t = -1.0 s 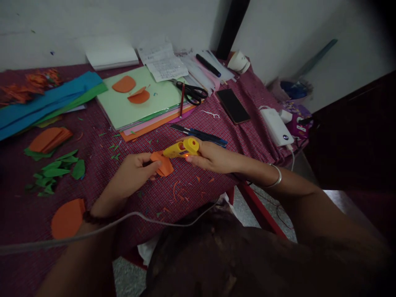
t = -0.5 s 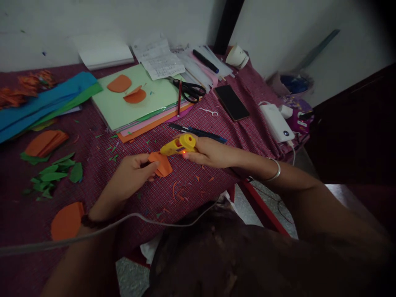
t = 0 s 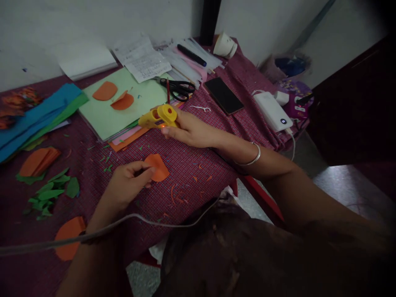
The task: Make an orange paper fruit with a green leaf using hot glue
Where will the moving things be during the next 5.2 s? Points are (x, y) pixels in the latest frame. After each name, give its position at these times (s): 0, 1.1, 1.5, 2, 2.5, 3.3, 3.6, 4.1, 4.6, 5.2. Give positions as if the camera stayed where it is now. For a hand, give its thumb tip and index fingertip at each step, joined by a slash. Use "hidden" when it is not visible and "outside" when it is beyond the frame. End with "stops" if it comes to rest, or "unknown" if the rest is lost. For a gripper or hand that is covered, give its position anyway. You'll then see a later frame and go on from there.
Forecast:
yellow hot glue gun: (160, 117) (175, 151) (181, 135) (162, 104) (167, 109) stops
folded orange paper fruit: (157, 167) (158, 169) (157, 168) (99, 160) (117, 148) (143, 158) (141, 162) (140, 165) (140, 162) (144, 163)
left hand: (158, 170)/(156, 172) (158, 173)/(152, 173) (157, 174)/(151, 173) (101, 168)/(86, 169) (120, 159)/(97, 170) (136, 163)/(137, 161) (141, 165)/(138, 166) (133, 174)/(136, 163) (140, 163)/(143, 174) (152, 161)/(144, 177)
right hand: (161, 129)/(149, 118) (179, 164)/(173, 157) (182, 150)/(171, 138) (166, 114)/(156, 97) (119, 160)/(131, 148) (147, 151)/(148, 154) (145, 158)/(147, 157) (142, 173)/(147, 160) (137, 143)/(140, 147) (140, 140)/(147, 149)

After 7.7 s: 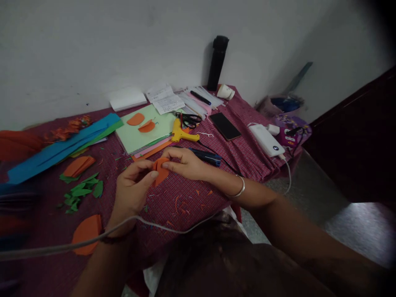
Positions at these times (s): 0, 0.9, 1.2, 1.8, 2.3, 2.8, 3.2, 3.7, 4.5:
folded orange paper fruit: (160, 171) (162, 181) (157, 175) (153, 171) (159, 173) (164, 174) (160, 175) stops
left hand: (158, 172)/(154, 166) (157, 167)/(173, 169) (154, 161)/(166, 168) (146, 157)/(159, 160) (154, 161)/(168, 168) (179, 183)/(174, 179) (174, 178)/(170, 173) (173, 183)/(168, 184) (170, 185)/(166, 183)
right hand: (159, 165)/(166, 166) (159, 170)/(161, 172) (161, 170)/(161, 173) (160, 170)/(160, 173) (159, 165)/(161, 166) (164, 167)/(168, 168) (162, 167)/(168, 171) (160, 172)/(161, 172) (161, 168)/(159, 171)

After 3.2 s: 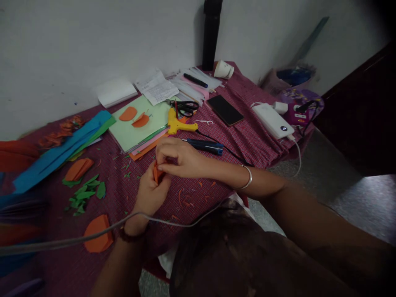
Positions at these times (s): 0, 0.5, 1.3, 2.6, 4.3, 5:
folded orange paper fruit: (157, 172) (157, 172) (158, 173) (155, 169) (154, 177) (172, 176)
left hand: (173, 173)/(169, 168) (172, 179)/(168, 180) (170, 181)/(166, 179) (167, 177)/(165, 172) (136, 160)/(164, 156) (160, 170)/(156, 166)
right hand: (158, 163)/(165, 167) (155, 170)/(157, 169) (156, 166)/(155, 168) (156, 167)/(160, 170) (157, 164)/(161, 164) (156, 169)/(164, 165)

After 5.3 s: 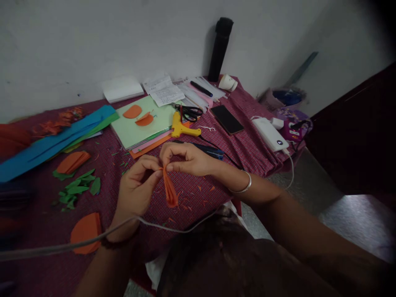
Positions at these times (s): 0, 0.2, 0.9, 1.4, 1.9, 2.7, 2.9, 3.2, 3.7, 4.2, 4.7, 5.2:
folded orange paper fruit: (170, 188) (162, 187) (159, 170) (160, 167) (153, 165) (157, 177) (156, 173) (154, 160) (160, 170) (153, 165) (158, 165) (152, 162)
left hand: (164, 169)/(160, 174) (161, 168)/(159, 172) (172, 171)/(170, 170) (166, 167)/(169, 170) (149, 164)/(146, 169) (151, 157)/(155, 170) (141, 155)/(149, 165) (153, 165)/(146, 163) (148, 157)/(157, 161) (168, 168)/(162, 158) (167, 163)/(168, 161) (158, 159)/(157, 153)
right hand: (163, 172)/(167, 167) (165, 169)/(168, 165) (163, 163)/(167, 168) (166, 159)/(162, 157) (161, 167)/(164, 163) (153, 182)/(159, 175) (155, 183)/(161, 170) (165, 160)/(167, 154) (169, 161)/(164, 161) (159, 159)/(144, 155) (154, 160)/(143, 155) (159, 153)/(148, 155)

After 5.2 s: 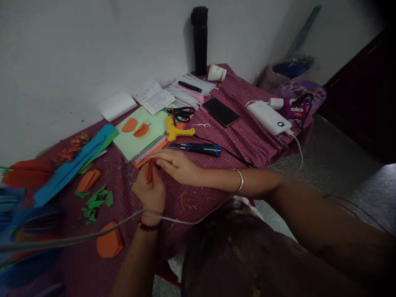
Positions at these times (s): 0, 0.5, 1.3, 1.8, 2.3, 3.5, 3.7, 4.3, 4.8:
folded orange paper fruit: (150, 170) (157, 168) (154, 162) (152, 162) (150, 169) (157, 170) (154, 167) (152, 171) (155, 180)
left hand: (156, 166)/(155, 161) (153, 164)/(157, 164) (138, 160)/(154, 168) (146, 164)/(149, 176) (153, 177)/(141, 164) (129, 164)/(145, 170) (150, 171)/(148, 172) (160, 174)/(155, 169) (148, 176)/(147, 173)
right hand: (155, 161)/(145, 165) (154, 160)/(160, 166) (158, 154)/(165, 162) (153, 171)/(159, 173) (156, 171)/(170, 173) (161, 172)/(160, 174) (158, 169)/(156, 169) (158, 167)/(159, 164) (154, 179)/(157, 172)

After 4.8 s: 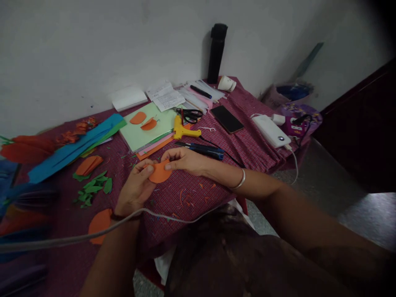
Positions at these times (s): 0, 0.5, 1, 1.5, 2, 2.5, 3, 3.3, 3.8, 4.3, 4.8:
yellow hot glue gun: (181, 130) (181, 130) (181, 130) (181, 130) (181, 130) (181, 130) (181, 130) (181, 130) (179, 123) (182, 147) (181, 151)
folded orange paper fruit: (160, 172) (84, 173) (59, 249) (93, 232) (151, 171) (146, 173) (145, 171) (145, 172) (147, 171) stops
green paper leaf: hidden hidden hidden (103, 176) (162, 152) (167, 163) stops
left hand: (155, 166)/(152, 165) (98, 167)/(87, 163) (50, 238)/(59, 234) (98, 226)/(106, 208) (160, 162)/(159, 162) (153, 172)/(150, 169) (150, 171)/(150, 166) (151, 176)/(148, 169) (158, 167)/(154, 164) (156, 167)/(152, 165) (160, 167)/(155, 165)
right hand: (160, 170)/(163, 164) (158, 157)/(163, 156) (111, 184)/(108, 188) (106, 177)/(107, 175) (156, 154)/(165, 152) (184, 152)/(181, 149) (218, 144)/(214, 144) (205, 136)/(201, 134) (188, 128)/(181, 118) (180, 160)/(179, 143) (180, 161)/(178, 148)

